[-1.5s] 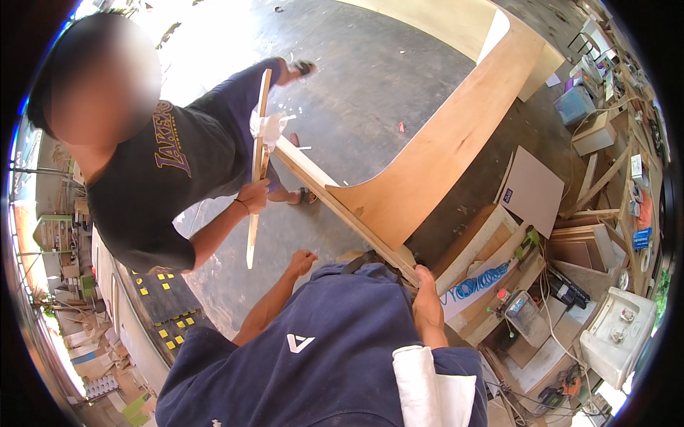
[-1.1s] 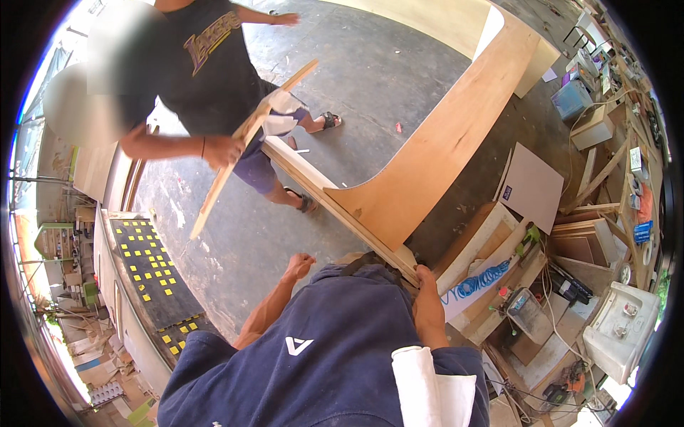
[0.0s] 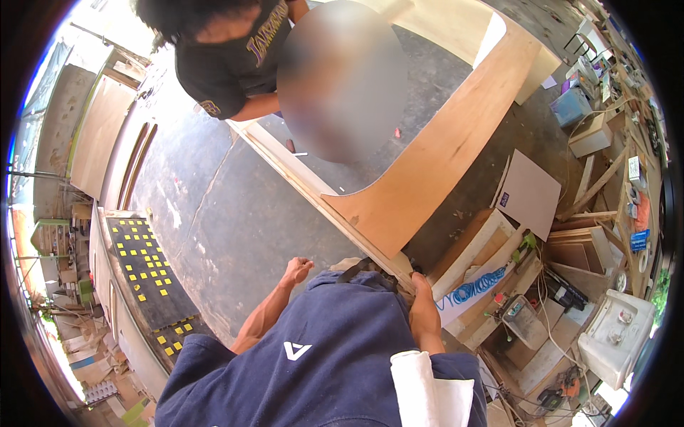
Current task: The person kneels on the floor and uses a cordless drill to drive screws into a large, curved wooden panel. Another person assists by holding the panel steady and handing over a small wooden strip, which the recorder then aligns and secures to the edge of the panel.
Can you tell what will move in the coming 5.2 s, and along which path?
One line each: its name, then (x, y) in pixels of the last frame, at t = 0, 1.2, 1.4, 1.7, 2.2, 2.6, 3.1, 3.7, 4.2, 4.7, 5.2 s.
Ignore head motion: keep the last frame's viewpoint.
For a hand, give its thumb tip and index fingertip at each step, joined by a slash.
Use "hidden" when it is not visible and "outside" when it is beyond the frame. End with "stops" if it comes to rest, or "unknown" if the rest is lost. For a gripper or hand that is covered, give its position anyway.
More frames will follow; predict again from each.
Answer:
left hand: (312, 263)/(311, 265) (316, 272)/(315, 274) (314, 274)/(313, 276) (314, 277)/(314, 279) (310, 282)/(311, 284) (303, 287)/(305, 289) (300, 234)/(299, 234) (315, 225)/(317, 223) (323, 207)/(336, 198) (329, 215)/(338, 201) (327, 204)/(332, 196)
right hand: (425, 279)/(414, 275) (417, 277)/(412, 280) (413, 281)/(411, 279) (406, 283)/(405, 283) (407, 279)/(400, 280) (412, 282)/(409, 284) (428, 274)/(423, 279) (376, 296)/(373, 296) (317, 331)/(315, 331) (320, 309)/(320, 310) (343, 283)/(351, 293)

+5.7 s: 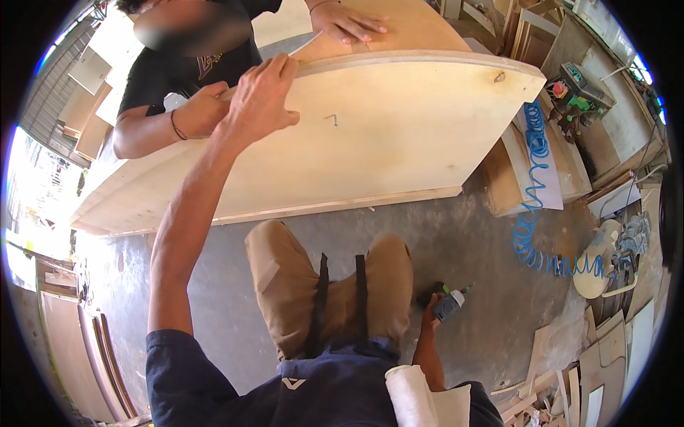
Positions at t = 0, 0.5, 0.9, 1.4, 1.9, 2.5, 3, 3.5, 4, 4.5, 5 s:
grey and black cordless drill: (444, 303) (446, 304) (447, 303) (447, 304) (446, 303) (449, 304) (446, 302) (446, 302) (451, 297) (454, 271) (421, 265)
small metal screw: hidden hidden (258, 156) hidden hidden hidden hidden (293, 179) (322, 162) (318, 134) hidden
left hand: (289, 106)/(291, 69) (297, 104)/(297, 64) (279, 136)/(270, 137) (273, 104)/(261, 82) (206, 91)/(211, 91) (273, 103)/(282, 98) (291, 166)/(296, 165) (303, 165)/(308, 165) (320, 142)/(336, 145) (331, 119)/(329, 117) (295, 99)/(285, 64)
right hand: (434, 295)/(438, 294) (439, 296)/(444, 295) (440, 296)/(445, 296) (438, 296)/(444, 295) (437, 295)/(441, 294) (440, 297)/(444, 296) (438, 296)/(442, 296) (438, 296)/(442, 296) (444, 290)/(450, 290) (443, 261)/(455, 254) (407, 262)/(417, 252)

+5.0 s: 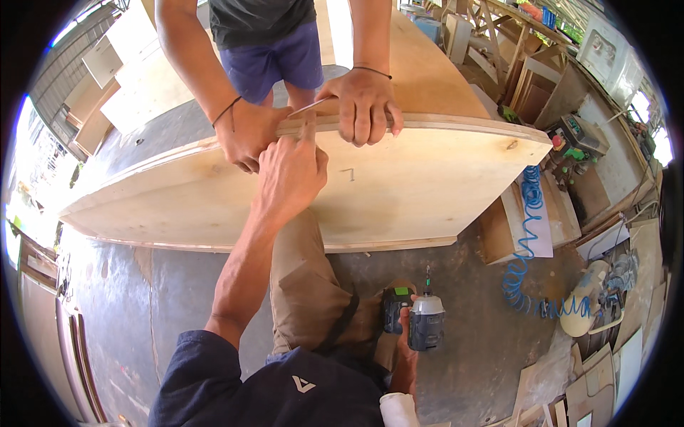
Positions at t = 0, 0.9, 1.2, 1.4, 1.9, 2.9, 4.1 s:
grey and black cordless drill: (421, 319) (431, 316) (441, 312) (428, 311) (375, 273) (349, 242) (337, 249)
left hand: (311, 151)/(304, 112) (321, 151)/(308, 122) (322, 150)/(310, 117) (318, 150)/(308, 121) (315, 149)/(305, 119) (327, 152)/(312, 121) (336, 199)/(320, 183)
right hand: (401, 311)/(411, 301) (415, 307)/(428, 296) (426, 303)/(438, 294) (414, 302)/(420, 295) (356, 275)/(363, 263) (337, 243)/(346, 230) (327, 247)/(341, 232)

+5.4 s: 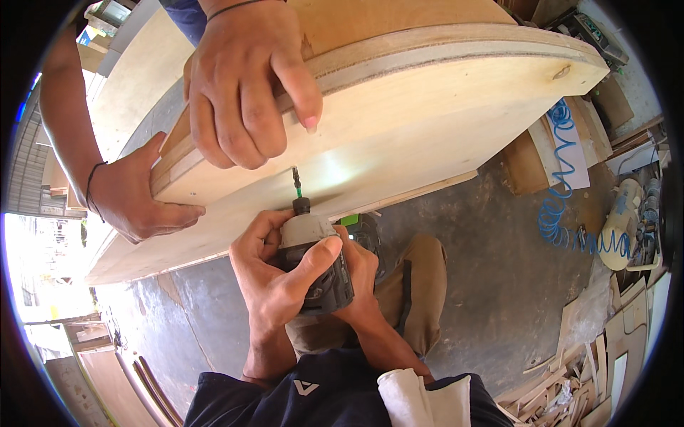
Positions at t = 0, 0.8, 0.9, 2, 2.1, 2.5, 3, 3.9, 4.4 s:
grey and black cordless drill: (318, 259) (319, 254) (318, 255) (320, 248) (320, 249) (316, 247) (319, 244) (369, 241) (375, 250)
small metal screw: (294, 167) hidden hidden hidden hidden hidden hidden (296, 151) (296, 151)
left hand: (331, 238)/(307, 218) (323, 235)/(306, 215) (322, 234)/(306, 214) (323, 229)/(308, 210) (324, 230)/(310, 210) (317, 227)/(306, 209) (320, 225)/(308, 208) (323, 217)/(327, 212) (342, 203)/(351, 204)
right hand: (304, 260)/(321, 235) (315, 252)/(331, 219) (316, 253)/(332, 222) (315, 249)/(335, 234) (316, 250)/(336, 234) (319, 247)/(334, 230) (318, 246)/(335, 229) (377, 252)/(376, 224) (383, 253)/(380, 237)

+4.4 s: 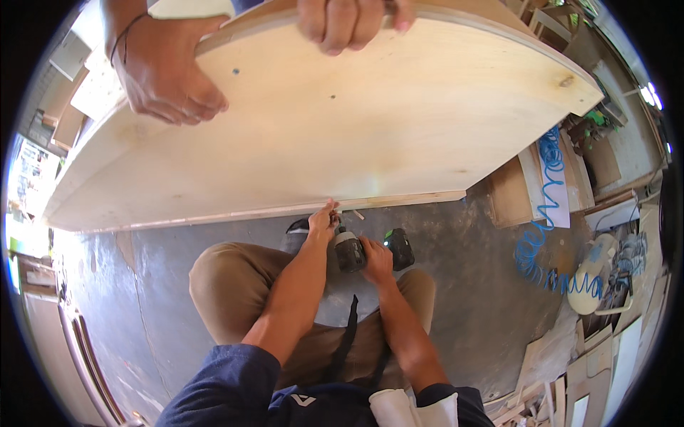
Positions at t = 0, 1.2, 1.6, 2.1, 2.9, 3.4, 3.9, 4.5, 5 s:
grey and black cordless drill: (353, 250) (354, 244) (354, 243) (352, 243) (351, 242) (355, 239) (352, 236) stops
small metal screw: (335, 216) (348, 208) (349, 207) (346, 203) (345, 204) (349, 204) (345, 201) hidden hidden
left hand: (328, 197)/(337, 201) (348, 197)/(354, 202) (349, 199)/(354, 201) (345, 195)/(353, 201) (345, 196)/(352, 202) (355, 222)/(346, 230) (360, 229)/(349, 231) stops
right hand: (360, 255)/(361, 237) (365, 251)/(366, 233) (365, 249)/(365, 231) (363, 247)/(363, 232) (362, 248)/(363, 234) (362, 247)/(364, 233) (361, 244)/(364, 227) stops

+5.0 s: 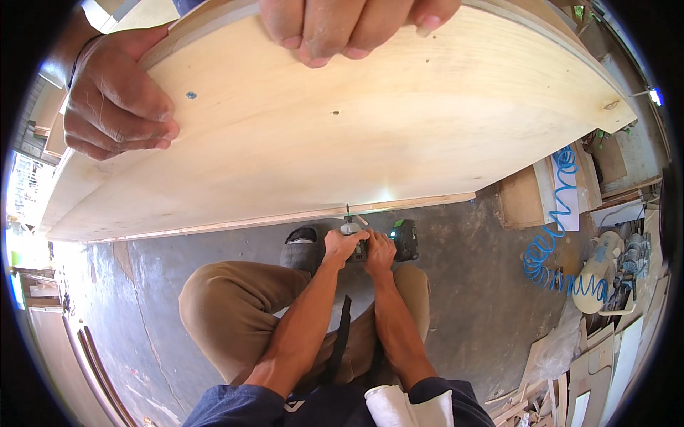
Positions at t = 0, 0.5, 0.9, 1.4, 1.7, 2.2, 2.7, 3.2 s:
grey and black cordless drill: (357, 242) (355, 242) (355, 242) (356, 241) (355, 241) (357, 248) (403, 309) (450, 426)
left hand: (367, 235)/(355, 235) (366, 234)/(354, 235) (364, 234)/(354, 235) (364, 233)/(354, 234) (365, 234)/(355, 234) (362, 237)/(358, 238) (405, 247)/(400, 273) (582, 40)/(572, 49)
right hand: (367, 252)/(368, 229) (365, 251)/(367, 229) (365, 246)/(367, 228) (364, 247)/(366, 228) (365, 248)/(366, 229) (369, 257)/(368, 239) (400, 329)/(427, 310) outside/(448, 425)

